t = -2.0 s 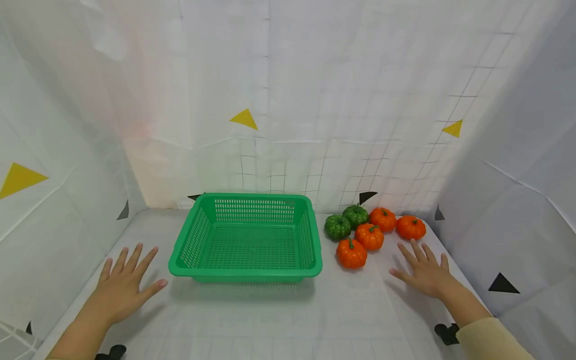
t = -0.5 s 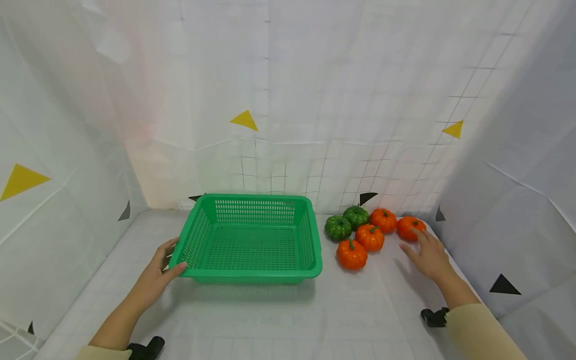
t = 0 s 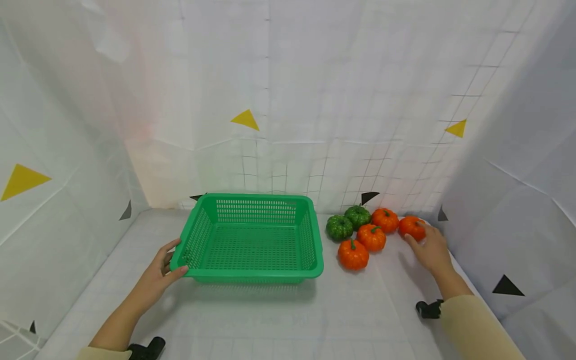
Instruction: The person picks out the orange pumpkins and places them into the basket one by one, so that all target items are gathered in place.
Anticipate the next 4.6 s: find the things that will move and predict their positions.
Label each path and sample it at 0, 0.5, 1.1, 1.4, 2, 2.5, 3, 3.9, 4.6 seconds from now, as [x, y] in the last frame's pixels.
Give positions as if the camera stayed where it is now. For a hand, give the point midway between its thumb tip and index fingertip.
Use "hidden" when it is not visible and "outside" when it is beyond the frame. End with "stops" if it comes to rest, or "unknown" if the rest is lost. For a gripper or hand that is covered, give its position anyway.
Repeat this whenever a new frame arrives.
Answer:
orange pumpkin: [412, 229] [413, 229] [413, 230] [413, 230] [415, 231] [418, 232] [422, 231] [408, 231] [383, 227]
right hand: [419, 229] [426, 227] [427, 225] [426, 225] [427, 227] [431, 229] [435, 228] [420, 227] [395, 224]

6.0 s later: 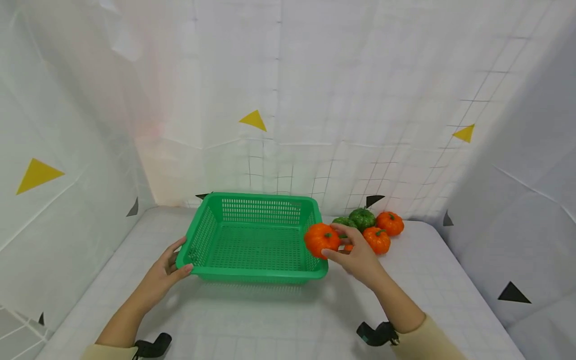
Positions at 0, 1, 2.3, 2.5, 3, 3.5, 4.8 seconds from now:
orange pumpkin: [322, 241] [288, 239] [242, 237] [237, 239] [230, 243] [230, 248] [228, 252]
right hand: [332, 238] [296, 236] [249, 234] [243, 235] [235, 239] [235, 244] [235, 246]

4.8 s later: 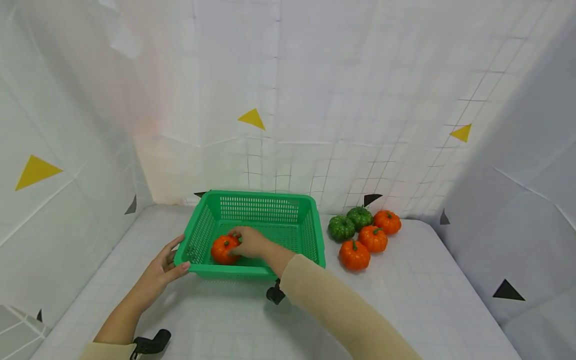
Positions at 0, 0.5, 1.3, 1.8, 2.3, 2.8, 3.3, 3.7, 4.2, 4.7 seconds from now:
right hand: [233, 245] [234, 240] [248, 237] [259, 239] [279, 241] [300, 244] [325, 242] [347, 248] [365, 251] [369, 253]

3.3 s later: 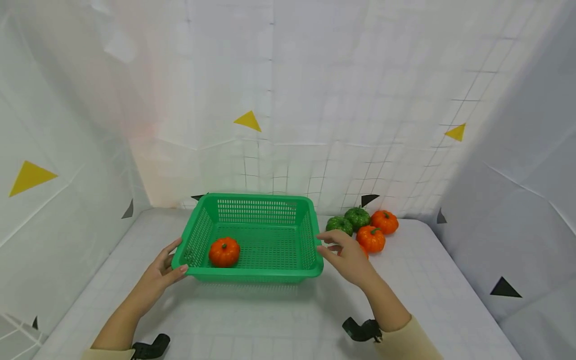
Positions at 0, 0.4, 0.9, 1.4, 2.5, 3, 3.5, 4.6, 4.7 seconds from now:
right hand: [323, 243] [345, 249] [363, 251] [366, 253] [361, 252] [361, 253] [361, 252] [364, 246] [364, 246]

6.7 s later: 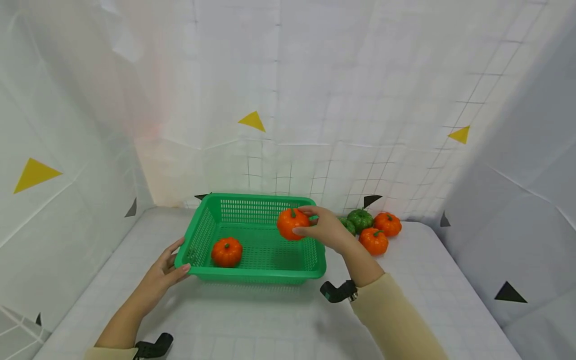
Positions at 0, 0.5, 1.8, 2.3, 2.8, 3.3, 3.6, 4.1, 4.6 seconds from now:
orange pumpkin: [293, 224] [281, 219] [264, 216] [262, 222] [259, 228] [253, 229] stops
right hand: [301, 220] [287, 215] [270, 211] [268, 220] [266, 224] [262, 225] [262, 226] [262, 225] [273, 218]

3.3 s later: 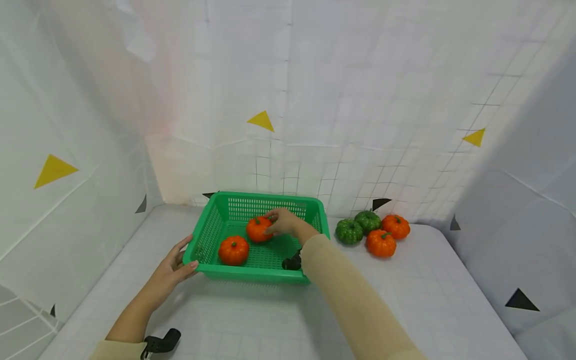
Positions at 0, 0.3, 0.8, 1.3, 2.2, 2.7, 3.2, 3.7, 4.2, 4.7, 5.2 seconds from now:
right hand: [269, 225] [268, 226] [269, 225] [280, 218] [302, 225] [318, 230] [336, 236] [351, 241] [374, 241] [388, 243] [394, 245]

